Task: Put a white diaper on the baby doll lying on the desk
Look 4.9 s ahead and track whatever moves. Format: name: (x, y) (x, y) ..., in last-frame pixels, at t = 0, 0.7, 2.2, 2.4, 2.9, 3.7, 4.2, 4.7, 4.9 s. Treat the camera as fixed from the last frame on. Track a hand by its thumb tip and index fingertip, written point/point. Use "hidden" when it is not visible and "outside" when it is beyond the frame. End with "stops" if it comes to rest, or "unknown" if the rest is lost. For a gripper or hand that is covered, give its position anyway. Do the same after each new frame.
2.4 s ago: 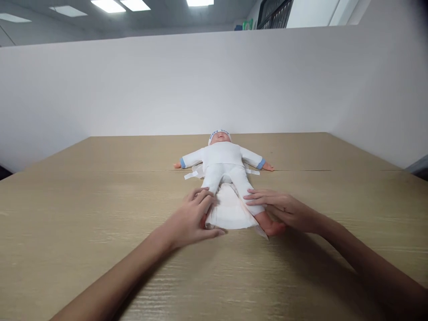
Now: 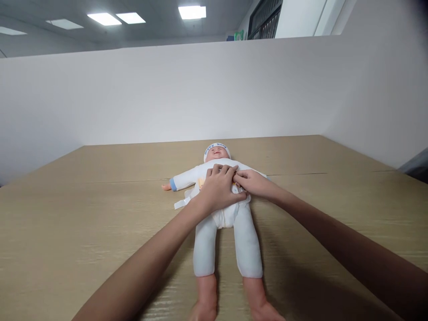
white diaper: (224, 209) (221, 200) (224, 206) (224, 207) (223, 206) (225, 199) stops
left hand: (246, 194)/(241, 171) (196, 187)/(196, 181) (210, 186)/(208, 182) (209, 187)/(208, 183) (208, 188)/(204, 182) (226, 223)/(210, 226) (222, 223)/(217, 223) (222, 223)/(216, 225) (221, 223)/(214, 218)
right hand: (230, 176)/(242, 185) (249, 201)/(239, 182) (216, 181)/(227, 182) (215, 181)/(227, 183) (221, 180)/(223, 180) (235, 225)/(240, 227) (235, 230)/(234, 225) (234, 234)/(233, 223) (233, 231)/(237, 225)

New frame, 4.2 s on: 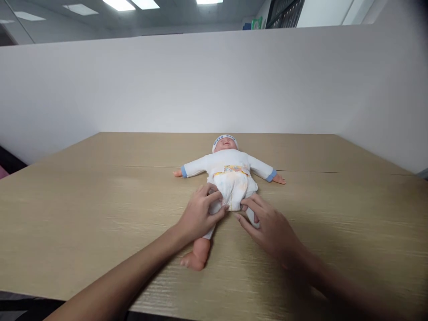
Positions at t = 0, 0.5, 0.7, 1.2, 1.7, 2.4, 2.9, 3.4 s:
left hand: (228, 207)/(223, 207) (228, 207)/(222, 208) (228, 207)/(221, 202) (227, 203)/(213, 192) (225, 196)/(225, 195) (225, 194)/(225, 195) (222, 193)/(219, 194) (197, 177)/(194, 176)
right hand: (240, 214)/(239, 211) (239, 217)/(238, 208) (238, 214)/(242, 211) (246, 204)/(251, 202) (242, 205)/(244, 208) (242, 200)/(245, 203) (244, 200)/(248, 205) (268, 181)/(268, 179)

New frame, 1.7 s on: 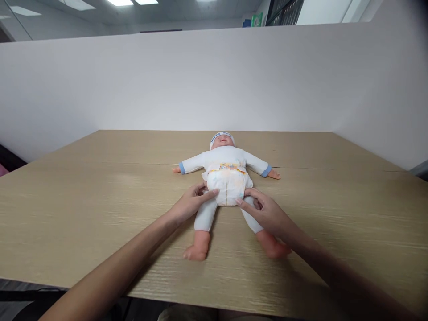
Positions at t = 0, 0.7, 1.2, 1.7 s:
left hand: (221, 190)/(221, 190) (221, 189)/(221, 190) (218, 188)/(215, 190) (194, 174)/(192, 173)
right hand: (237, 199)/(239, 203) (237, 194)/(240, 198) (239, 195)/(244, 199) (263, 176)/(263, 175)

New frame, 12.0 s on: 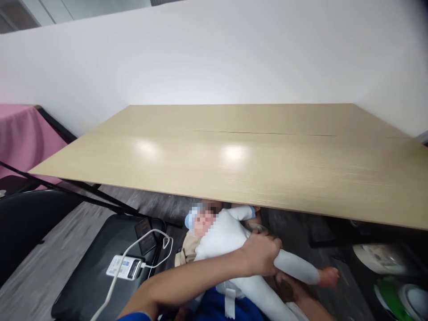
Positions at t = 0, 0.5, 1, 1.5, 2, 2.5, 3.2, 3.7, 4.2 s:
baby doll in white outfit: (234, 254) (225, 252) (226, 257) (225, 256) (228, 262) (224, 267) (266, 221) (257, 199) (242, 158)
white diaper: hidden hidden (256, 225) (255, 228) (250, 211) hidden hidden hidden hidden
left hand: (280, 274)/(276, 250) (269, 273)/(273, 251) (269, 283)/(269, 263) (265, 284)/(267, 265) (264, 296)/(269, 280) outside/(284, 312) (216, 195)/(221, 176) (216, 179)/(212, 171) (213, 148)/(207, 144)

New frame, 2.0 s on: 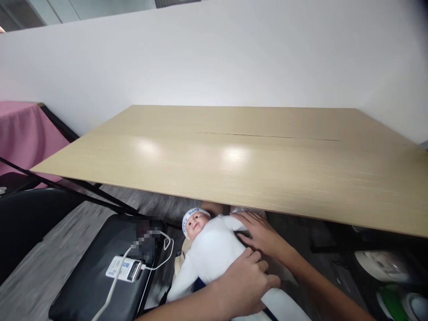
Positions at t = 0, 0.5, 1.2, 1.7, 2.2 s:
baby doll in white outfit: (231, 266) (228, 272) (271, 226) (261, 203) (245, 160)
left hand: (267, 302)/(273, 286) outside/(291, 320) (221, 197)/(225, 179) (220, 181)/(215, 173) (216, 149)/(210, 145)
right hand: (243, 232)/(233, 218) (236, 237)/(229, 228) (305, 204)/(306, 197) (296, 191)/(297, 184) (270, 152)/(273, 151)

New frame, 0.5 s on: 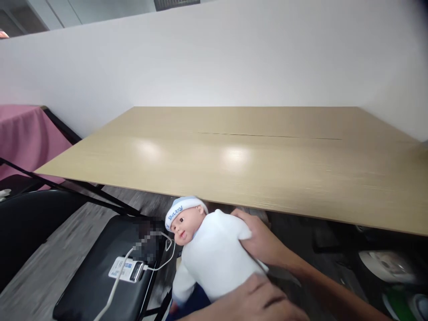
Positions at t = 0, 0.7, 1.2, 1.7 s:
baby doll in white outfit: (231, 272) (273, 225) (262, 202) (246, 160)
left hand: outside/(295, 320) (222, 197)/(227, 179) (221, 181)/(216, 173) (217, 149)/(211, 145)
right hand: (239, 237)/(230, 228) (307, 204)/(309, 196) (298, 190)/(299, 184) (271, 152)/(274, 150)

